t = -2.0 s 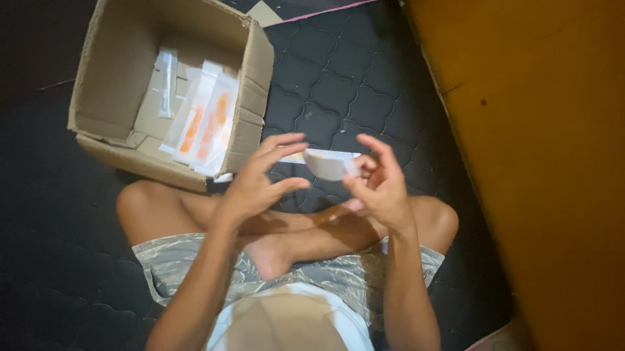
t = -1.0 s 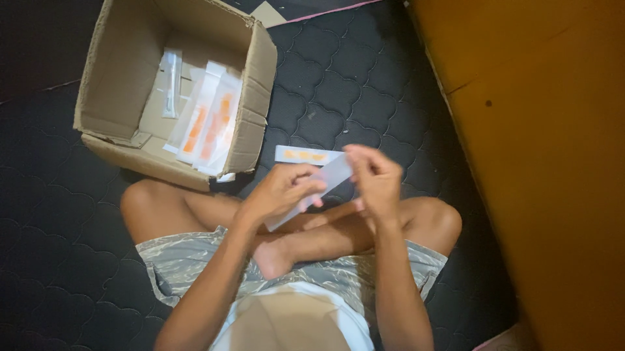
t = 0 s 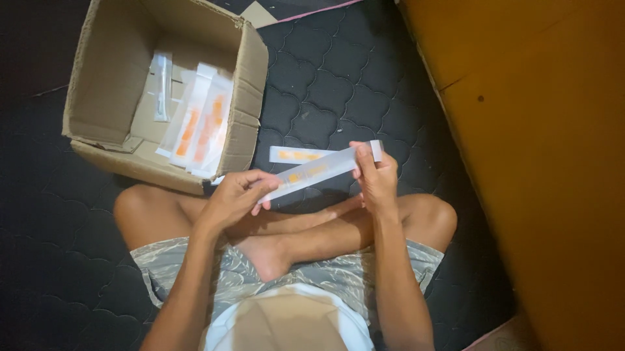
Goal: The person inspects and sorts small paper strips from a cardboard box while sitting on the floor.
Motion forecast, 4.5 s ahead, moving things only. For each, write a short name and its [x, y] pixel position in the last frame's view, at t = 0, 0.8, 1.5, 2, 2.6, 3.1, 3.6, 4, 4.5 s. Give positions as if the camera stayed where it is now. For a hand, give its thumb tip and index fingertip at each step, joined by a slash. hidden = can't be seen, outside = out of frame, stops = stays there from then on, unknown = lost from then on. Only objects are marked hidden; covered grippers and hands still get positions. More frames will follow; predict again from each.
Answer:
open cardboard box: [166, 92] [166, 92] [166, 92] [166, 92] [166, 92] [166, 92] [166, 92] [166, 92] [190, 95]
translucent white strip with orange marks: [318, 170] [309, 180] [294, 136] [327, 172] [321, 155] [321, 155] [320, 155] [315, 154] [315, 154]
left hand: [274, 184]/[281, 180] [311, 169]/[309, 167] [289, 143]/[289, 126] [288, 173]/[292, 170] [285, 146]/[283, 140] [294, 151]/[299, 146] [301, 163]/[302, 140] [205, 95]/[209, 92] [241, 155]/[226, 142]
right hand: [357, 147]/[351, 141] [310, 174]/[306, 166] [308, 192]/[308, 170] [380, 162]/[378, 159] [356, 155]/[358, 151] [345, 172]/[342, 148] [344, 167]/[344, 140] [226, 135]/[256, 104] [259, 163]/[277, 123]

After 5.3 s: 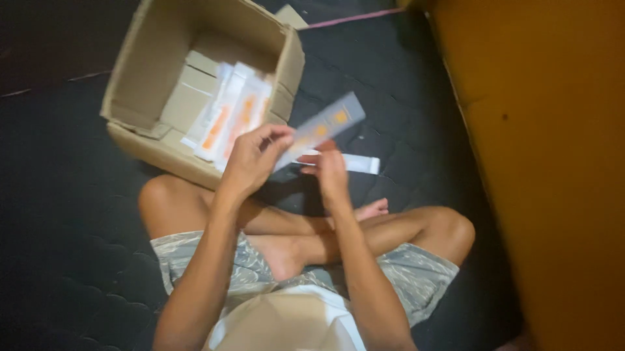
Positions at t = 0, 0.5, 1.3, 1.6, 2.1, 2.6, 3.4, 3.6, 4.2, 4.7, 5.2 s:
translucent white strip with orange dots and streak: [314, 133] [335, 185] [339, 177] [335, 167] [357, 174] [330, 169] [325, 170] [324, 170] [331, 173] [322, 168] [332, 165]
left hand: [292, 139]/[296, 131] [332, 175]/[337, 164] [324, 185]/[326, 182] [303, 161]/[306, 157] [321, 166]/[324, 164] [297, 162]/[298, 151] [299, 160]/[307, 154] [294, 159]/[304, 155] [309, 158]/[320, 156] [280, 152]/[291, 148] [291, 159]/[303, 153]
right hand: [324, 151]/[317, 144] [375, 167]/[380, 176] [391, 168]/[388, 159] [399, 168]/[395, 159] [332, 175]/[335, 160] [382, 165]/[375, 157] [381, 168]/[372, 161] [381, 167]/[372, 159] [338, 167]/[333, 154] [363, 171]/[355, 173] [387, 166]/[384, 159]

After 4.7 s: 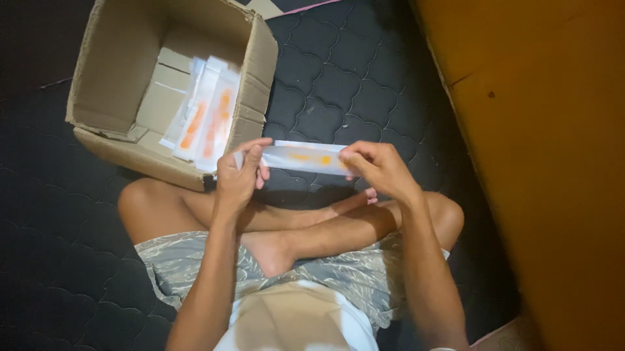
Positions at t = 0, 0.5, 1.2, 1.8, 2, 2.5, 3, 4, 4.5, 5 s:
translucent white strip with orange dots and streak: [301, 159] [314, 156] [312, 157] [325, 187] [319, 173] [302, 162] [296, 195] [336, 170] [314, 165] [314, 171]
left hand: [258, 146]/[269, 141] [271, 152]/[283, 145] [270, 143]/[282, 140] [298, 153]/[306, 160] [296, 132]/[294, 157] [287, 122]/[284, 116] [327, 178]/[318, 122] [293, 169]/[296, 169] [271, 163]/[275, 161] [285, 180]/[289, 159]
right hand: [342, 159]/[334, 162] [369, 154]/[366, 147] [364, 158]/[361, 151] [331, 158]/[325, 154] [317, 168]/[323, 191] [329, 195]/[323, 210] [339, 161]/[334, 145] [321, 161]/[305, 157] [367, 154]/[352, 148] [355, 176]/[361, 141]

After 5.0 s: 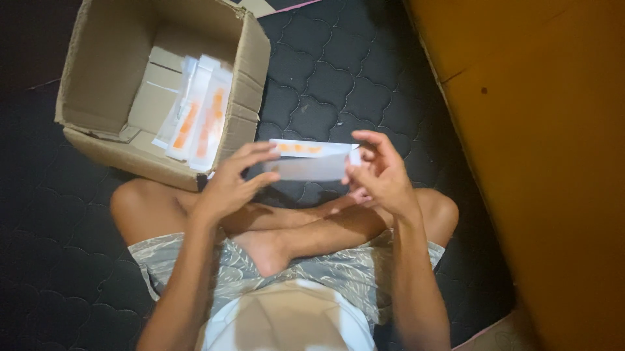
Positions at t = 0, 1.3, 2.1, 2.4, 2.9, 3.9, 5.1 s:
translucent white strip with orange dots and streak: [308, 168] [304, 150] [325, 156] [321, 182] [326, 174] [318, 148] [299, 150]
left hand: [279, 177]/[281, 156] [258, 144]/[255, 140] [265, 165]/[276, 155] [336, 174]/[338, 149] [294, 173]/[298, 164] [292, 146]/[288, 137] [248, 103]/[258, 98]
right hand: [348, 172]/[354, 136] [367, 145]/[354, 139] [380, 157]/[382, 166] [342, 184]/[347, 185] [371, 167]/[370, 171] [354, 152]/[359, 148] [321, 144]/[326, 120]

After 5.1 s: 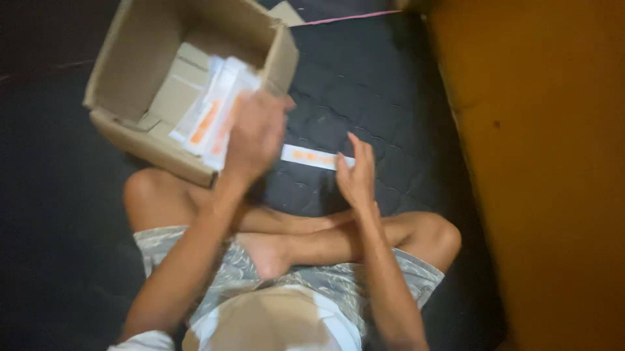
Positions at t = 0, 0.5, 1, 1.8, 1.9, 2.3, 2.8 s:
open cardboard box: [190, 80] [226, 89] [231, 93] [204, 82] stops
translucent white strip with orange dots: hidden hidden [261, 129] [246, 110] [277, 126] [318, 167] [317, 195]
left hand: [281, 110]/[291, 107] [255, 151]/[243, 134] [256, 157]/[251, 153] [230, 126]/[239, 124] [253, 138]/[262, 132] [307, 167]/[309, 164] [336, 174]/[340, 182]
right hand: [341, 157]/[348, 133] [280, 161]/[302, 127] [284, 166]/[306, 134] [274, 147]/[277, 130] [299, 141]/[289, 133] [359, 154]/[355, 148] [354, 180]/[348, 171]

